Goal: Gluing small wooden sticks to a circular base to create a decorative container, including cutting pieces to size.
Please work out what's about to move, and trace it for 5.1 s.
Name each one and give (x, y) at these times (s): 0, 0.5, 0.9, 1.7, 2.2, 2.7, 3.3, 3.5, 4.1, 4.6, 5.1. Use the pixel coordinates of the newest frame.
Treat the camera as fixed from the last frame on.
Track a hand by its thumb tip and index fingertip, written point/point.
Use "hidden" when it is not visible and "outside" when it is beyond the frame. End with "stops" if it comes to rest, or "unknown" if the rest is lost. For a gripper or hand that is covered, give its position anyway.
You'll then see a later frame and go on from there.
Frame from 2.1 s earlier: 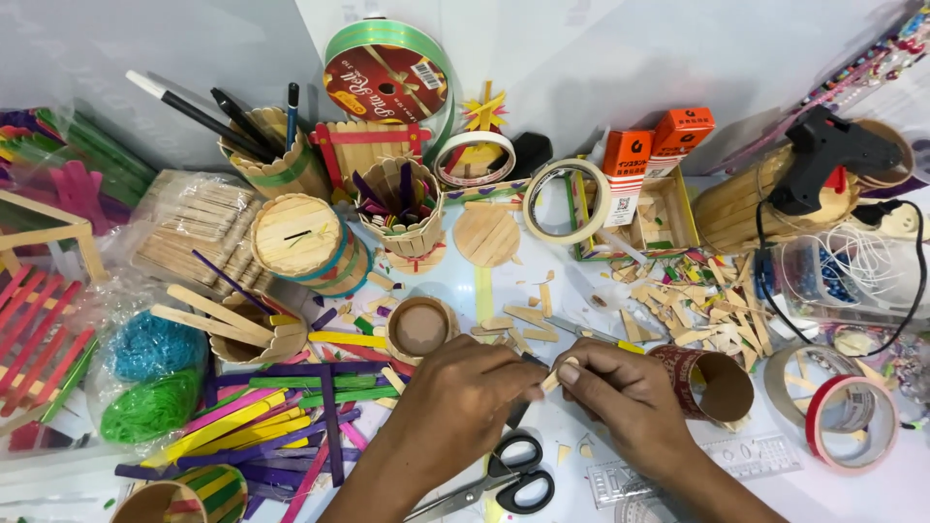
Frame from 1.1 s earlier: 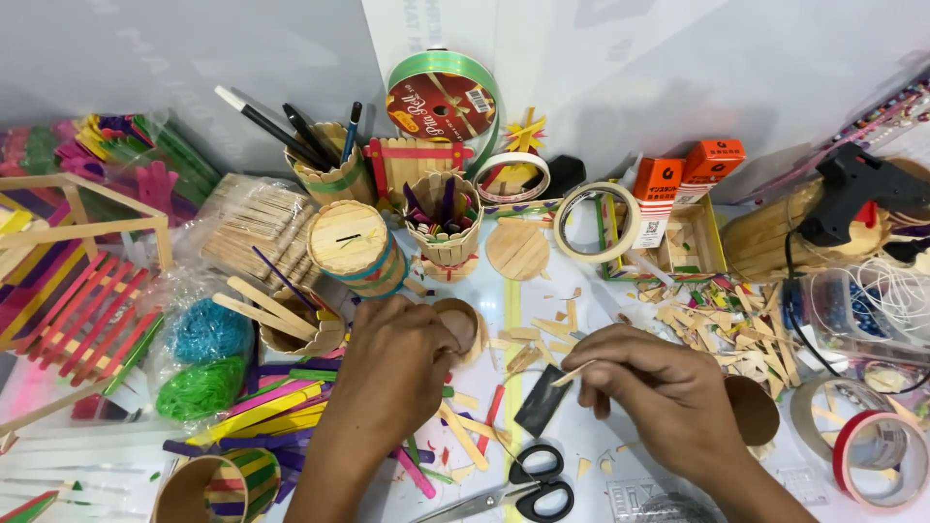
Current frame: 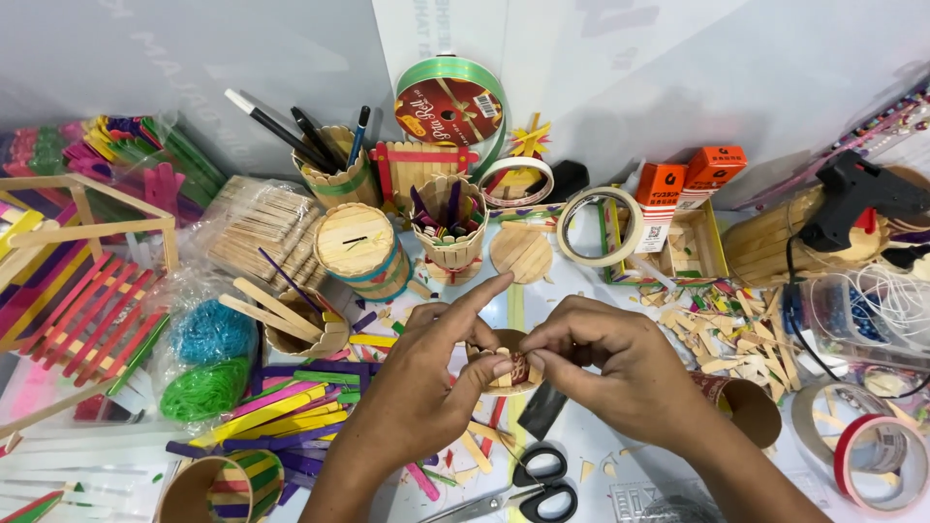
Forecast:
short wooden stick piece: (533, 369) (522, 370) (521, 378) (514, 375) (518, 378) (506, 376) stops
left hand: (507, 361)/(508, 276) (512, 368)/(518, 285) (515, 364)/(511, 269) (515, 373)/(503, 259) (511, 371)/(502, 260) (512, 393)/(504, 269) (506, 382)/(507, 274) (503, 377)/(505, 274) (506, 378)/(501, 273) (504, 377)/(494, 261) (508, 377)/(495, 262)
right hand: (530, 359)/(522, 355) (529, 362)/(536, 361) (518, 359)/(519, 358) (523, 363)/(510, 349) (514, 415)/(515, 347) (508, 410)/(503, 360) (512, 403)/(504, 350) (514, 404)/(510, 349) (514, 406)/(509, 351) (528, 381)/(500, 350) (519, 378)/(503, 347)

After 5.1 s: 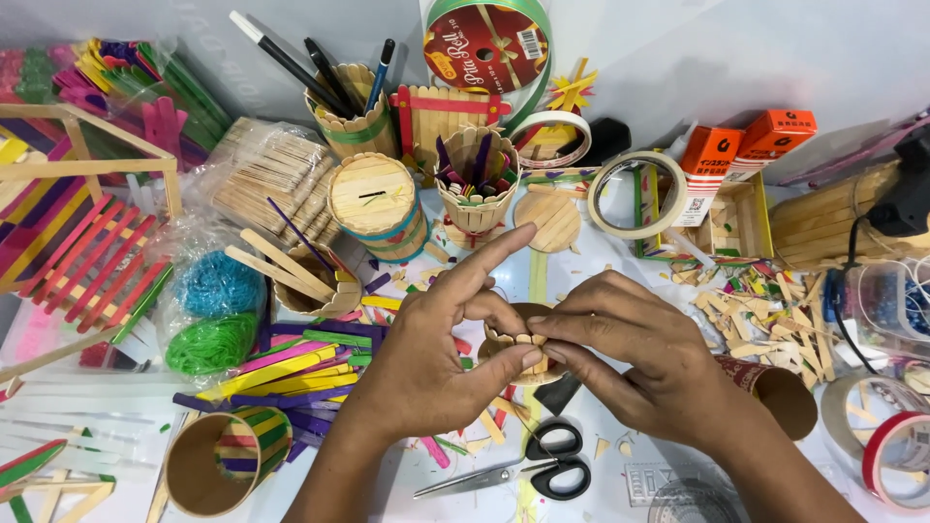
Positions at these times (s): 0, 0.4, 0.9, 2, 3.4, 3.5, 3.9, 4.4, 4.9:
small cardboard cup with wooden sticks glued on: (523, 344) (523, 342) (509, 299) stops
short wooden stick piece: hidden hidden hidden (578, 322) (555, 318) (557, 319) (551, 315) (546, 312) (542, 308)
yellow utility knife: hidden hidden hidden hidden (673, 343) (673, 343) (673, 343) (626, 323) (625, 313)
left hand: (536, 355)/(531, 226) (540, 356)/(534, 231) (506, 324)/(533, 247) (560, 328)/(565, 325) (554, 318)/(552, 276) (553, 315)/(546, 271) (548, 310)/(538, 264) (521, 298)/(519, 255) (530, 305)/(534, 301)
right hand: (548, 356)/(533, 322) (542, 352)/(535, 326) (585, 306)/(584, 315) (578, 313)/(589, 314) (580, 402)/(559, 398) (569, 422)/(557, 417) (555, 473)/(525, 449) (648, 359)/(632, 329) (618, 336)/(626, 321)

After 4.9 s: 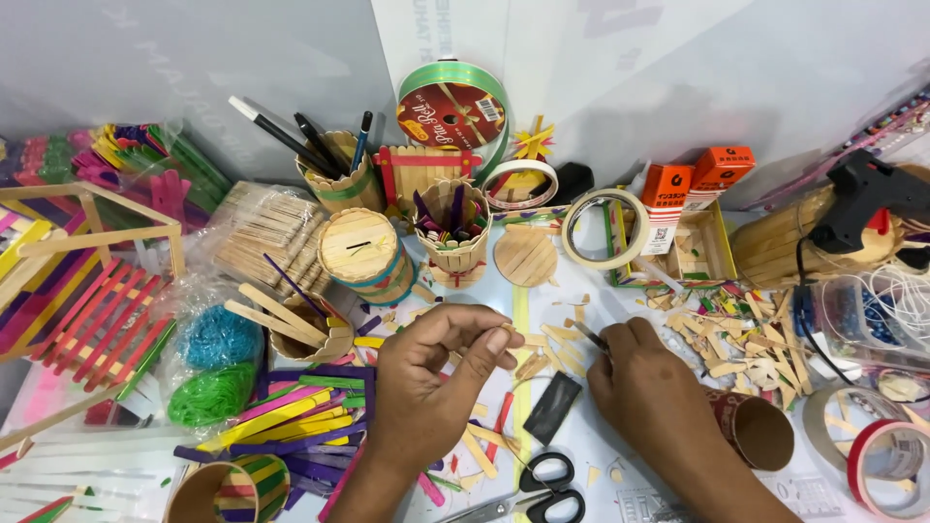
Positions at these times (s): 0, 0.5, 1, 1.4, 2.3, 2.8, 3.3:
short wooden stick piece: (513, 338) (528, 341) (550, 378) (552, 404) (554, 416) (570, 401) (556, 422)
yellow utility knife: (596, 338) (614, 341) (615, 366) (614, 392) (609, 395) (615, 386) (608, 397)
left hand: (501, 336)/(506, 332) (509, 338)/(509, 315) (542, 370)/(550, 362) (548, 386)/(557, 378) (554, 395)/(561, 391) stops
right hand: (601, 362)/(607, 346) (606, 340)/(608, 313) (604, 396)/(599, 370) (622, 421)/(576, 402) (625, 422)/(575, 411) (633, 407)/(590, 395) (631, 431)/(575, 414)

